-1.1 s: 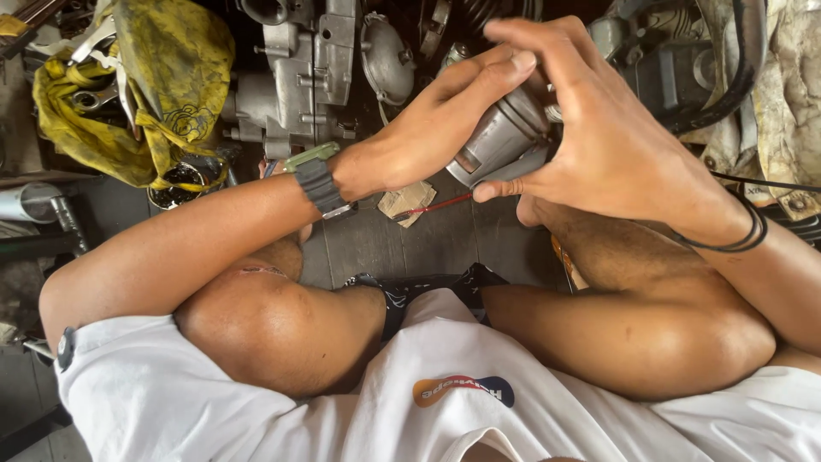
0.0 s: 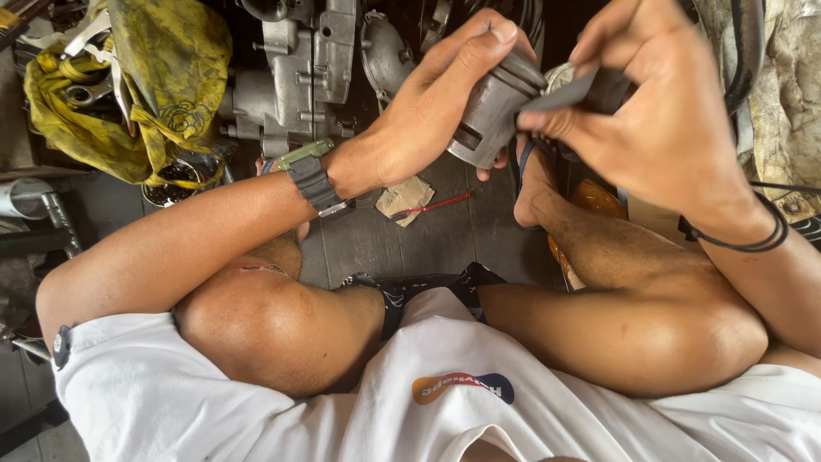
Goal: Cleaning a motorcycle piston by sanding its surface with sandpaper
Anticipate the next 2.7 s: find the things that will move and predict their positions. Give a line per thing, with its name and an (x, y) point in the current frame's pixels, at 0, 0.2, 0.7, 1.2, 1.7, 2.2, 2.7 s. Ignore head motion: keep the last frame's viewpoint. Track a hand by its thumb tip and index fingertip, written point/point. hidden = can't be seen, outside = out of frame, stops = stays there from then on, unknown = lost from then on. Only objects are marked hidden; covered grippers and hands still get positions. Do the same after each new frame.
silver motorcycle piston: (495, 109) (498, 110) (490, 105) (476, 82) (480, 105) stops
dark gray sandpaper piece: (564, 94) (548, 108) (541, 108) (529, 109) (525, 130) (506, 150) (507, 144)
left hand: (500, 34)/(525, 64) (502, 37)/(527, 75) (487, 30)/(532, 65) (463, 4)/(514, 35) (481, 40)/(514, 67) (478, 39)/(511, 76) (483, 34)/(516, 72)
right hand: (523, 123)/(570, 96) (505, 138)/(574, 56) (514, 92)/(549, 83) (509, 137)/(502, 67) (529, 138)/(485, 116) (501, 155)/(463, 142) (506, 155)/(472, 132)

